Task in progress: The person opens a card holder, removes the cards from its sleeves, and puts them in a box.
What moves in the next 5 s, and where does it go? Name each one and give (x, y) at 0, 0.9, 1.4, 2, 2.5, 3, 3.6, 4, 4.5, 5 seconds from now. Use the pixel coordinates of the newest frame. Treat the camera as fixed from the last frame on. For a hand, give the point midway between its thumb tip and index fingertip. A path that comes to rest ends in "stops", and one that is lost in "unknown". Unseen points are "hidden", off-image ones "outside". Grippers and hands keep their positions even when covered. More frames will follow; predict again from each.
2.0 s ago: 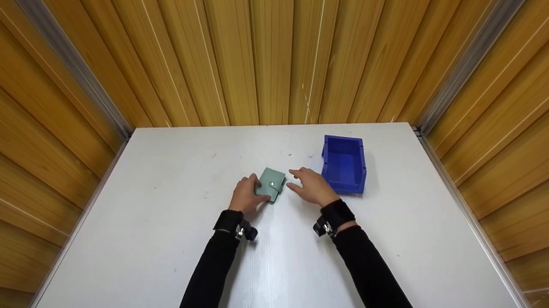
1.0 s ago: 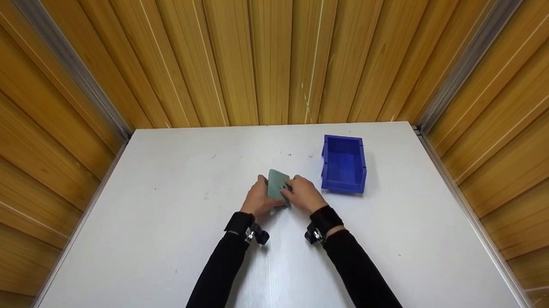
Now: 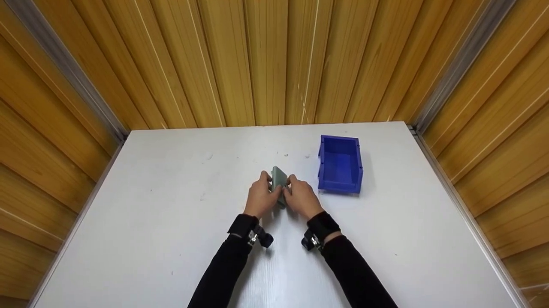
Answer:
left hand: (281, 187) (284, 187) (284, 188) (275, 189) (271, 191) (268, 193) (270, 190) (281, 190) (278, 190) (274, 188)
right hand: (290, 189) (292, 188) (291, 190) (301, 189) (304, 190) stops

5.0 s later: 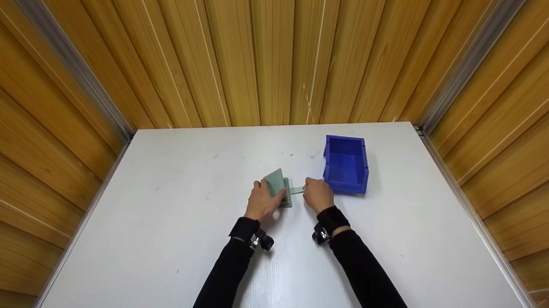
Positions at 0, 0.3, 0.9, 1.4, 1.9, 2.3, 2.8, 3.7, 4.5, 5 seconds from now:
mint green card holder: (276, 190) (276, 190) (272, 191) (268, 192) stops
left hand: (279, 187) (277, 187) (262, 185) (252, 191) (247, 191) (249, 192) (248, 193) (249, 192) (267, 193) (268, 192)
right hand: (312, 191) (312, 191) (312, 191) (312, 191) (312, 190) (312, 190) (284, 188) (283, 195) stops

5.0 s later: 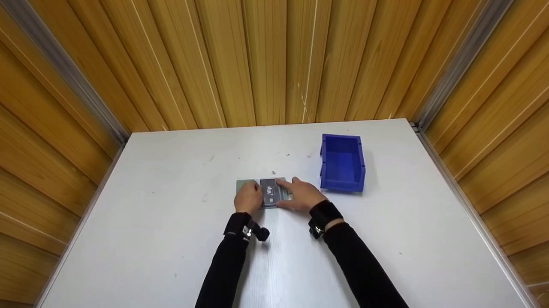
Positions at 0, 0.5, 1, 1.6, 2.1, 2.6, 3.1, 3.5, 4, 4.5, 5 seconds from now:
black VIP card: (270, 192) (270, 192) (267, 192) (257, 192) (250, 193) (251, 186) (258, 171) (260, 169) (260, 170) (262, 172) (267, 175)
left hand: (265, 193) (265, 193) (262, 193) (252, 193) (245, 194) (248, 187) (252, 174) (255, 172) (255, 173) (257, 175) (263, 178)
right hand: (280, 195) (280, 196) (280, 196) (280, 196) (280, 196) (280, 196) (280, 196) (280, 196) (280, 196) (286, 179) (276, 175)

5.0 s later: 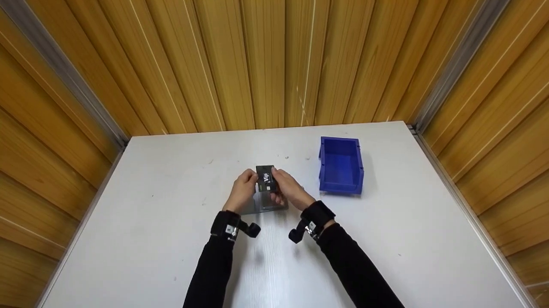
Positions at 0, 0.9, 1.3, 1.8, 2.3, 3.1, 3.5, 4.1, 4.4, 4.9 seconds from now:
black VIP card: (266, 178) (273, 176) (283, 170) (317, 158) (340, 156) (332, 164) (330, 167) (331, 172) stops
left hand: (262, 180) (262, 182) (252, 188) (249, 195) stops
right hand: (276, 177) (279, 177) (290, 171) (325, 159) (348, 159) (337, 172) (341, 173) stops

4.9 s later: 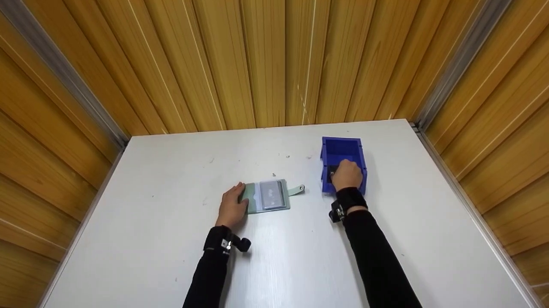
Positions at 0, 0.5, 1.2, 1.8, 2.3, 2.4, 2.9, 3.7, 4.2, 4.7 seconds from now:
right hand: (344, 174) (339, 160) (289, 171) (277, 193) (277, 196) (277, 197) (284, 200) (269, 192) (261, 200) (266, 198)

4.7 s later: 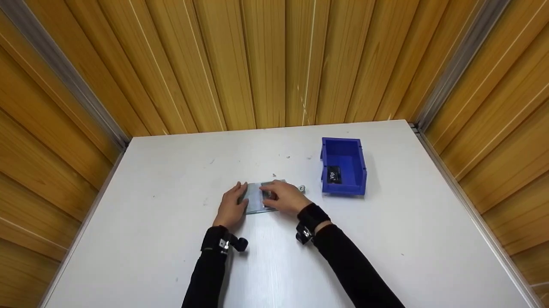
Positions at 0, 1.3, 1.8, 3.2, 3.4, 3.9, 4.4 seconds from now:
black VIP card: (269, 195) (269, 195) (271, 194) (269, 194) (267, 194) (259, 194) (251, 189)
left hand: (251, 194) (263, 197) (265, 197) (265, 196) (263, 196) (254, 196) (247, 192)
right hand: (266, 198) (281, 197) stops

